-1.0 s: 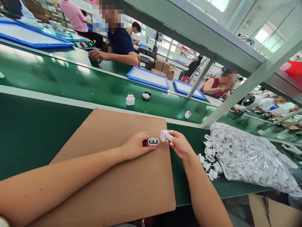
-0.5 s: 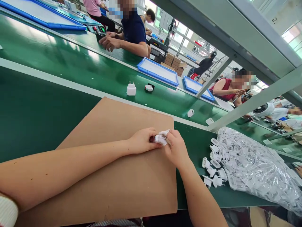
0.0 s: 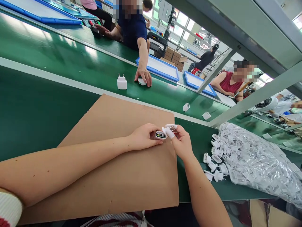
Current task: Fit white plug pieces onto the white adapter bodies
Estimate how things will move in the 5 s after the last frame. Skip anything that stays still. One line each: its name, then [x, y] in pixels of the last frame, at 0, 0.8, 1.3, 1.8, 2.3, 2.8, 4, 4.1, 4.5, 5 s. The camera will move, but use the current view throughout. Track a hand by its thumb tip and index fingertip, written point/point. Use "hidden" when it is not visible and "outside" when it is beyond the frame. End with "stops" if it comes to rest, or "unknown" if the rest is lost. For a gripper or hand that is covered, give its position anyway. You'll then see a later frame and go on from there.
white adapter body: [160, 135] [163, 137] [177, 142] [169, 115] [162, 91] stops
white plug piece: [166, 131] [167, 134] [187, 141] [175, 111] [165, 86] stops
white adapter body: [186, 107] [186, 107] [186, 107] [186, 107] [174, 98] [179, 137] [165, 133] [164, 133] stops
right hand: [167, 131]/[166, 128] [167, 140]/[163, 138] [162, 138]/[163, 123] [203, 134]/[211, 134] [195, 134]/[194, 130] [188, 138]/[187, 131] [172, 133]/[171, 129] [173, 132]/[173, 127] [173, 133]/[172, 126] [168, 130]/[169, 124]

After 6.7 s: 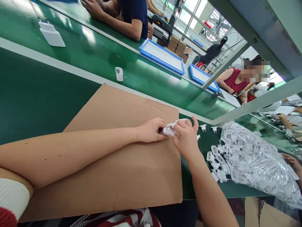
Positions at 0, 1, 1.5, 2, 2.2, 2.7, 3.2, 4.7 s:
white adapter body: [166, 131] [148, 83] [134, 77] stops
white plug piece: [169, 130] [149, 79] [134, 71] stops
white adapter body: [119, 74] [119, 74] [145, 97] [161, 111] [176, 136] [172, 133] [168, 131] [158, 86]
white plug piece: hidden [204, 129] [178, 130] [182, 125] [182, 127] [170, 129] [170, 130] [159, 83]
left hand: [168, 137]/[167, 137] [152, 86]/[149, 82] unknown
right hand: [177, 133]/[171, 134] [194, 135]/[190, 131] [183, 131]/[181, 128] [184, 126]/[184, 122] [186, 129]/[184, 124] [175, 133]/[170, 127] [177, 135]/[170, 130] [191, 125]/[196, 115]

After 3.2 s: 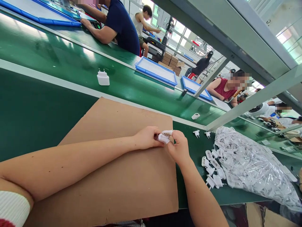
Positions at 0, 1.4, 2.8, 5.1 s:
white adapter body: [160, 137] [151, 97] [151, 97] hidden
white plug piece: [164, 137] [152, 94] [152, 94] hidden
white adapter body: [195, 116] [195, 116] [158, 138] hidden
white plug piece: hidden [192, 129] [180, 137] hidden
left hand: [166, 145]/[160, 142] [172, 103]/[170, 87] [169, 147]/[162, 141] unknown
right hand: [170, 141]/[163, 136] [184, 131]/[188, 122] [175, 135]/[173, 133] [199, 133]/[205, 133]

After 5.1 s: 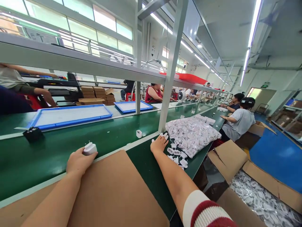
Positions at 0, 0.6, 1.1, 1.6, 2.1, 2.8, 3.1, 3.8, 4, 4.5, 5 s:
white adapter body: [139, 134] [139, 134] [139, 134] [134, 136] [137, 146] [111, 189] [110, 188] [108, 194] [106, 195] [106, 194] [112, 190]
white plug piece: [163, 136] [146, 146] [138, 161] [146, 157] [154, 147] [112, 180] [106, 183] [105, 185] [104, 192] [105, 191] [113, 185]
right hand: [155, 140]/[159, 136] [147, 148]/[144, 144] [124, 170]/[123, 165] [126, 170]/[125, 165] [129, 158]/[132, 154] [124, 170]/[124, 163] [122, 174]/[122, 166] [121, 175]/[121, 171] [127, 181]/[119, 186] [130, 181]/[123, 187] [129, 184]/[122, 188]

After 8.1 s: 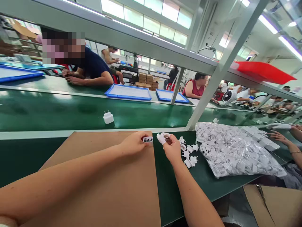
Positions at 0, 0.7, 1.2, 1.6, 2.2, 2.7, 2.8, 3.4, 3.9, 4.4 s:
white adapter body: [148, 139] [143, 154] [144, 153] [136, 121] [100, 121] stops
white plug piece: [161, 138] [149, 149] [146, 150] [135, 118] [98, 117] stops
white adapter body: hidden [181, 122] [181, 122] [181, 122] [181, 122] [175, 122] [173, 124] [153, 145] [140, 158] [140, 158]
white plug piece: hidden hidden hidden hidden [154, 143] [154, 145] [154, 146] [160, 140] [152, 149] [150, 152]
left hand: [149, 142]/[149, 140] [147, 158]/[143, 158] [148, 158]/[148, 153] [143, 122]/[138, 120] unknown
right hand: [159, 138]/[161, 135] [152, 156]/[146, 157] [149, 155]/[145, 145] [177, 146]/[178, 139] [155, 147]/[159, 140] [159, 151]/[159, 144] [159, 152]/[159, 148] [159, 141]/[160, 138] [147, 151]/[150, 143] [148, 153]/[147, 146]

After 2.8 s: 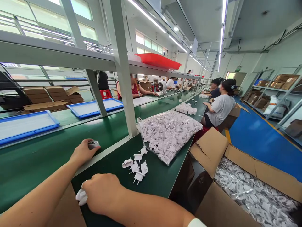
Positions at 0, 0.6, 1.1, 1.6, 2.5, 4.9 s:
white adapter body: [91, 151] outside outside outside outside outside
white plug piece: [82, 196] [83, 184] [56, 222] outside outside hidden
right hand: [89, 202]/[87, 196] [73, 193]/[75, 186] outside/[48, 214] outside outside [109, 176]/[102, 170]

